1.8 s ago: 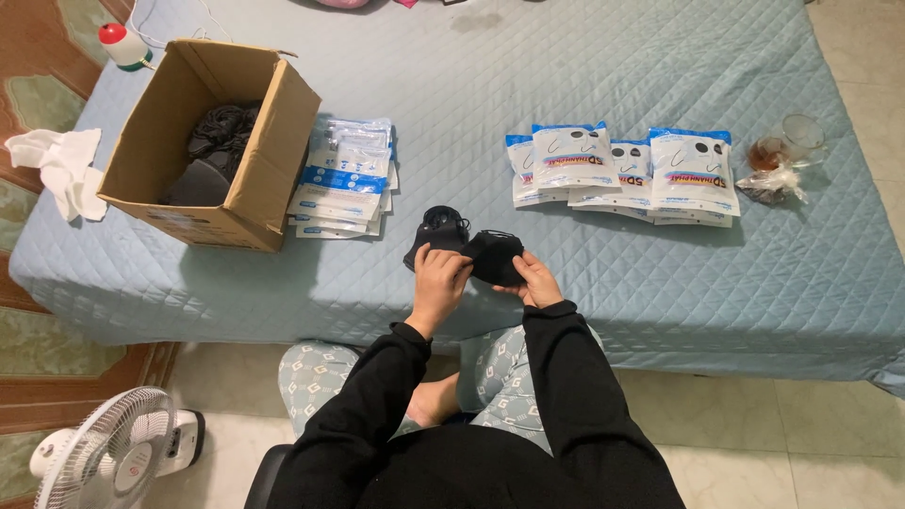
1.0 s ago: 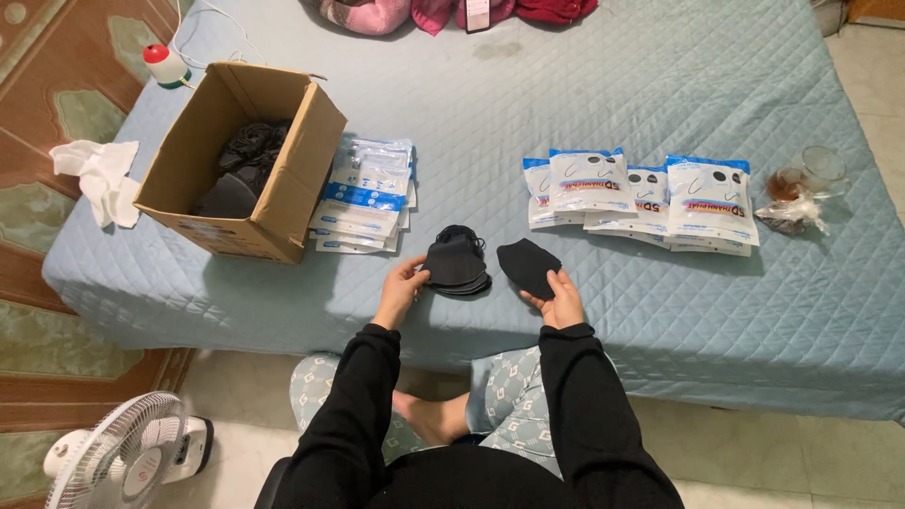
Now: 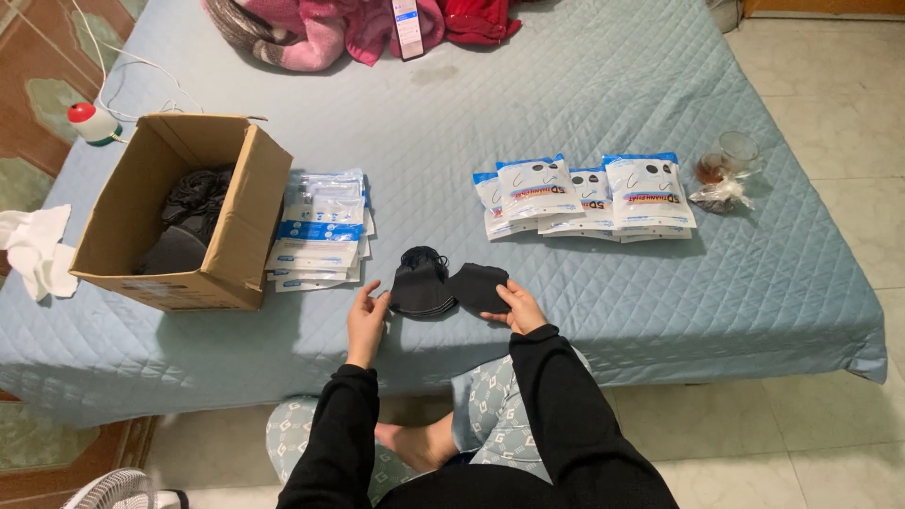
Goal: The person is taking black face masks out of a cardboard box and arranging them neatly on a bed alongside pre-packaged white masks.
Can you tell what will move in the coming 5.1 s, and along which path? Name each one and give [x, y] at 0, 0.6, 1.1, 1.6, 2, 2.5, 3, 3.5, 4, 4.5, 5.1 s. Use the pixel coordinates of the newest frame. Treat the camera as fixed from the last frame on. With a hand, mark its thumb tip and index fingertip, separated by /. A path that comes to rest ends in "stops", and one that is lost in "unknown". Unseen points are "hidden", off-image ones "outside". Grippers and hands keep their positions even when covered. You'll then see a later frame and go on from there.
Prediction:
small bunch of black face masks: [478, 288] [475, 286] [476, 284] [483, 281] [470, 290] [466, 295] [469, 294] [491, 275] [487, 279] [478, 283] [477, 285]
black face mask: hidden hidden hidden hidden hidden [463, 298] [460, 297] [419, 261] [418, 290] stops
left hand: [386, 295]/[379, 283] [428, 317]/[395, 264] [428, 315]/[397, 267] [427, 317]/[398, 270] [417, 298]/[394, 268] [442, 305]/[431, 282] [434, 305]/[433, 297] [393, 276]/[393, 265] [393, 301]/[391, 285] [423, 316]/[389, 270] [427, 315]/[404, 273]

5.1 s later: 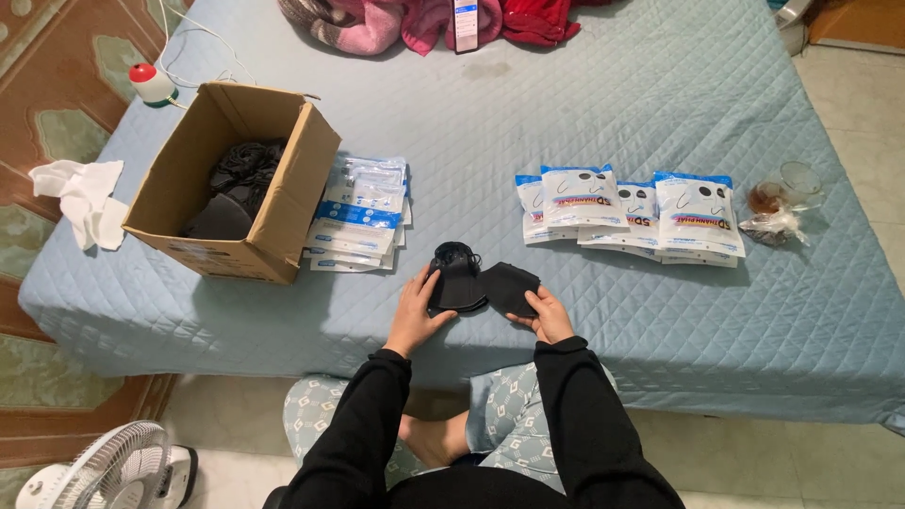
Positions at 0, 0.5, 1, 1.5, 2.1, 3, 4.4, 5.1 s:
black face mask: hidden hidden hidden hidden [508, 302] [499, 300] [467, 284] [467, 284]
left hand: [457, 313]/[439, 268] [455, 312]/[438, 267] [444, 299]/[424, 265] [478, 309]/[469, 280] [474, 306]/[474, 288] [465, 308]/[461, 302] [447, 284]/[438, 256] [475, 298]/[464, 267]

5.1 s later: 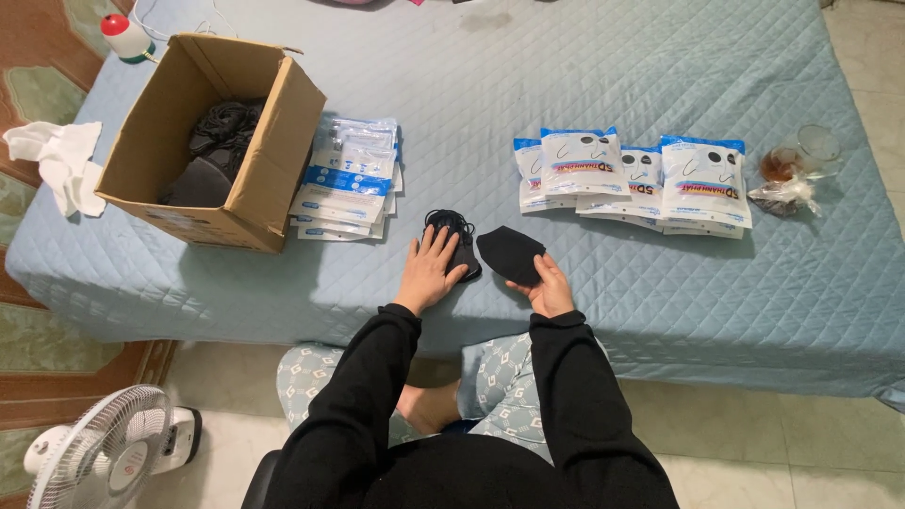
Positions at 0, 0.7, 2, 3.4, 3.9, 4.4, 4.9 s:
small bunch of black face masks: [511, 254] [501, 262] [520, 252] [514, 255] [494, 265] [479, 272] [458, 265]
black face mask: hidden [500, 262] [443, 256] [456, 255] [456, 255] hidden hidden
left hand: [468, 266]/[457, 235] [477, 266]/[466, 244] [415, 262]/[412, 243] [451, 287]/[446, 241] [462, 271]/[452, 240] [464, 270]/[467, 237] [439, 258]/[422, 234]
right hand: [536, 255]/[528, 246] [518, 264]/[515, 251] [538, 256]/[537, 243] [531, 256]/[530, 242] [513, 265]/[512, 249] [507, 269]/[501, 256] [504, 268]/[503, 256]

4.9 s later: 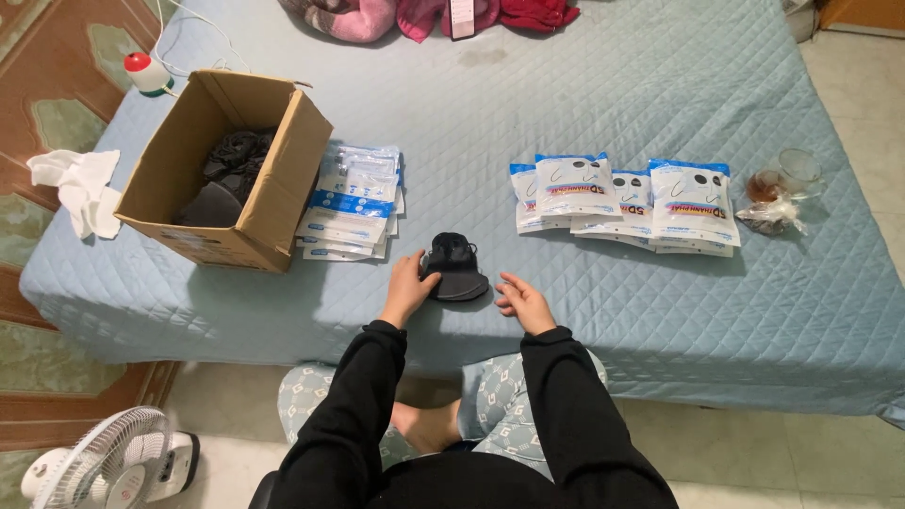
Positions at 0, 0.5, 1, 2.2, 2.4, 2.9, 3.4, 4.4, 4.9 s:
stack of black face masks: [454, 270] [454, 282] [453, 290] [375, 291] [369, 293] [369, 289] [380, 289] [456, 321] [459, 325]
white and blue mask pouch: [353, 195] [353, 195] [353, 195] [353, 195] [353, 195] [387, 198] [484, 265] [471, 262] [476, 266]
left hand: [440, 276]/[424, 253] [459, 293]/[445, 278] [463, 299]/[434, 262] [404, 295]/[393, 270] [400, 291]/[391, 267] [398, 292]/[386, 268] [401, 289]/[386, 265] [457, 306]/[455, 284] [464, 315]/[459, 283]
right hand: [503, 285]/[502, 274] [475, 293]/[489, 269] [475, 302]/[471, 294] [397, 270]/[399, 243] [362, 256]/[362, 234] [385, 241]/[389, 223] [478, 311]/[477, 303] [476, 291]/[470, 283] [476, 290]/[469, 279]

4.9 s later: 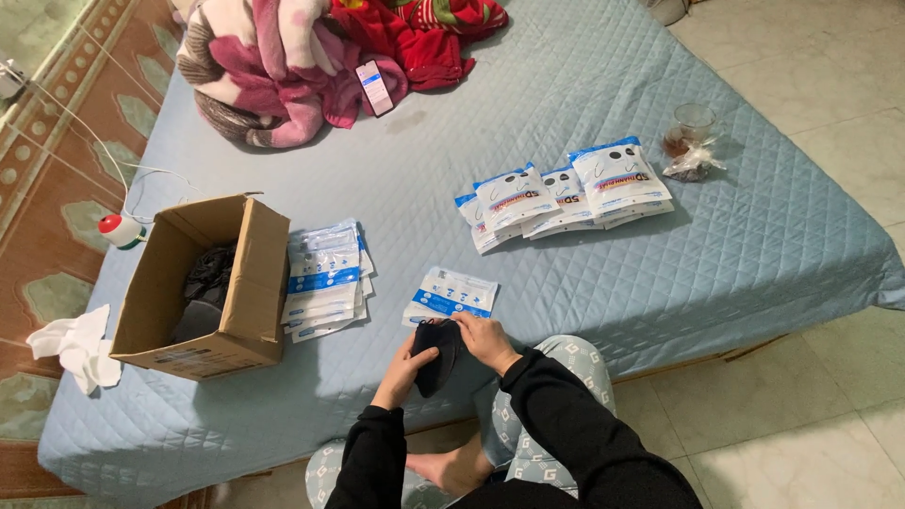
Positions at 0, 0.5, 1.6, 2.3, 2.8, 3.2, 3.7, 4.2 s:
white and blue mask pouch: [451, 301] [453, 304] [437, 311] [437, 315] [441, 311] [457, 287] [535, 207] [561, 192]
left hand: [447, 347]/[436, 321] [449, 342]/[431, 322] [436, 330]/[428, 337] [413, 362]/[407, 350] [430, 332]/[428, 332] [411, 330]/[413, 326] [434, 339]/[422, 316] [434, 342]/[422, 319]
right hand: [457, 323]/[448, 316] [453, 322]/[446, 316] [448, 330]/[440, 324] [444, 348]/[428, 328] [457, 358]/[435, 320] [490, 296]/[487, 286] [554, 221]/[561, 215] [574, 216]/[578, 218]

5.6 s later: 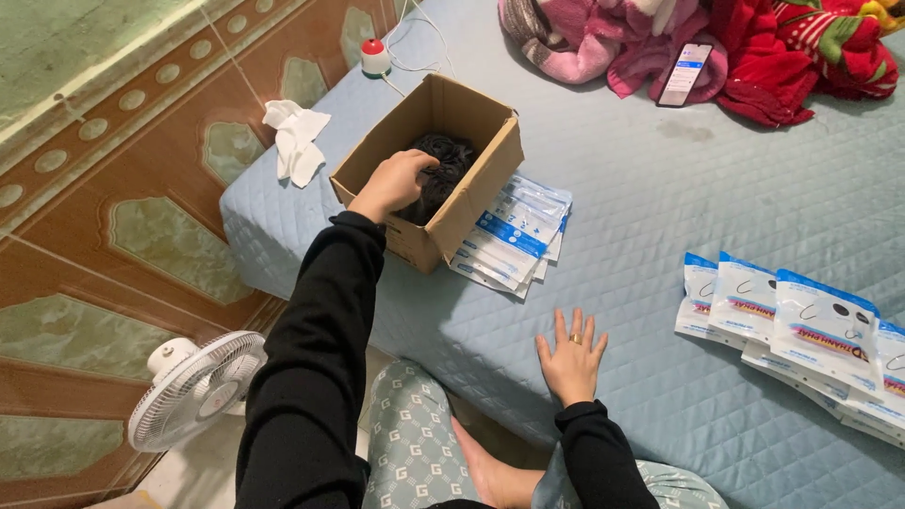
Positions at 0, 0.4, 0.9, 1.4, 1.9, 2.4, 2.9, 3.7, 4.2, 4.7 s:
thick bundle of black face masks: [410, 202] [414, 204] [399, 198] [476, 278] [578, 341] [620, 383] [637, 385] [625, 379] [657, 379] [660, 376]
black face mask: hidden hidden hidden hidden hidden hidden [618, 376] [607, 369] [591, 328] [567, 340]
left hand: [423, 177]/[437, 165] [410, 190]/[423, 180] [379, 195]/[392, 177] [461, 259]/[457, 219] [572, 352]/[560, 336] [615, 410]/[599, 408] [604, 382]/[596, 349] [588, 370]/[588, 353] [563, 325]/[563, 312] [542, 336]/[540, 319]
right hand: [537, 338]/[558, 314] [536, 337]/[556, 312] [535, 336]/[557, 312] [535, 350]/[548, 323] [581, 415]/[553, 403] [631, 365]/[599, 365] [639, 367]/[612, 363] [633, 362]/[608, 358] [646, 365]/[629, 357] [656, 366]/[643, 362]

